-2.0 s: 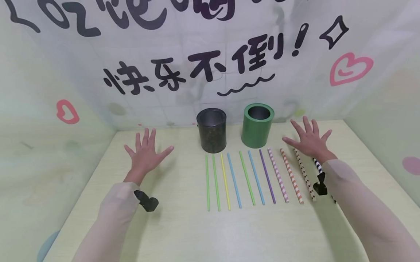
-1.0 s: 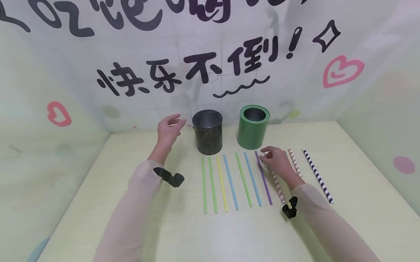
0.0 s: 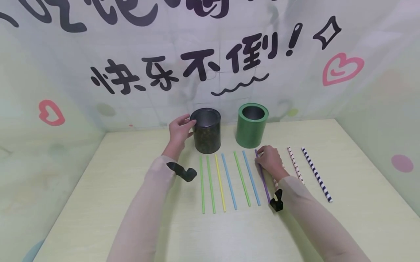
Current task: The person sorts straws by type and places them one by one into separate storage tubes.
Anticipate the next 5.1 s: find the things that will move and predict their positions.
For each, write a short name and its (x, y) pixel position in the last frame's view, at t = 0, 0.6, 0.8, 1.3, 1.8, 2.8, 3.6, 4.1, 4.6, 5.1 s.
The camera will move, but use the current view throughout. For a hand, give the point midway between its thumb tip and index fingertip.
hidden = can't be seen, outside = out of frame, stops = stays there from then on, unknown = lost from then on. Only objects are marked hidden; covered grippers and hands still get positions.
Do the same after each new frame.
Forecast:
purple straw: (262, 178) (264, 175) (265, 167) (256, 141) (227, 114) (204, 95) (204, 118) stops
right hand: (252, 157) (251, 154) (252, 145) (240, 116) (215, 91) (195, 74) (197, 104) (195, 111) (195, 111) (197, 108)

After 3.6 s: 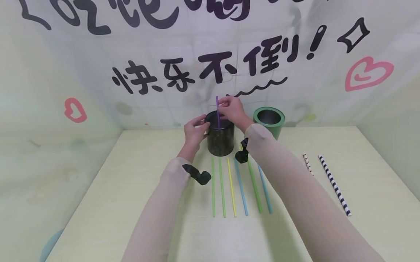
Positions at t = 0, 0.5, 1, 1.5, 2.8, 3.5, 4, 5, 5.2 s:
right hand: (212, 106) (209, 113) (209, 112) (212, 110) (245, 147) (251, 155) (251, 156) (251, 156) (250, 150)

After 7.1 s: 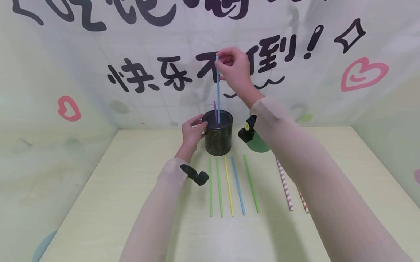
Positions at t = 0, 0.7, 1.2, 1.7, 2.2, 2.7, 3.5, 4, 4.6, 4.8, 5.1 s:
light blue straw: (219, 90) (221, 113) (218, 117) stops
right hand: (210, 61) (212, 90) (211, 98) (213, 103) (212, 103) (214, 102) (229, 132) (240, 149) (240, 156) stops

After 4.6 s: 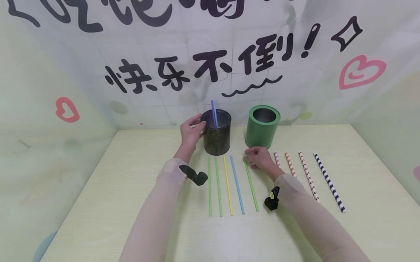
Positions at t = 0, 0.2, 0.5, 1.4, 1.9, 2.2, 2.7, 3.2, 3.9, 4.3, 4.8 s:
green straw: (251, 183) (251, 183) (250, 182) (251, 182) (252, 179) (251, 175) (247, 166) (241, 149) (232, 116) (229, 91) (221, 89)
right hand: (239, 156) (238, 157) (237, 157) (239, 157) (238, 152) (235, 147) (232, 138) (229, 123) (223, 88) (221, 64) (213, 63)

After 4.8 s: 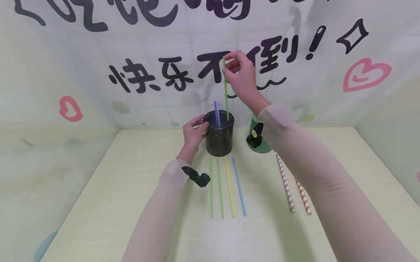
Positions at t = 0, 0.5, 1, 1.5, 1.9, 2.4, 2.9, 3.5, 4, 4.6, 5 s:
green straw: (226, 90) (229, 101) (227, 111) (224, 116) stops
right hand: (218, 63) (224, 80) (220, 92) (216, 100) (214, 104) (214, 104) (216, 104) (218, 107) (223, 120) (227, 148) (230, 159)

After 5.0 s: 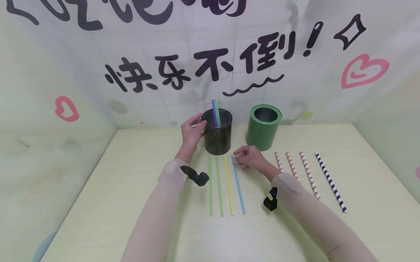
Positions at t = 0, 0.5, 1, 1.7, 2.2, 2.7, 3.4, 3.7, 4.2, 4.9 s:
light blue straw: (238, 184) (238, 184) (238, 184) (239, 185) (241, 184) (240, 173) (238, 142) (236, 125) (233, 94) (229, 97)
right hand: (228, 157) (226, 158) (226, 159) (226, 159) (227, 158) (227, 146) (227, 113) (227, 97) (228, 65) (224, 72)

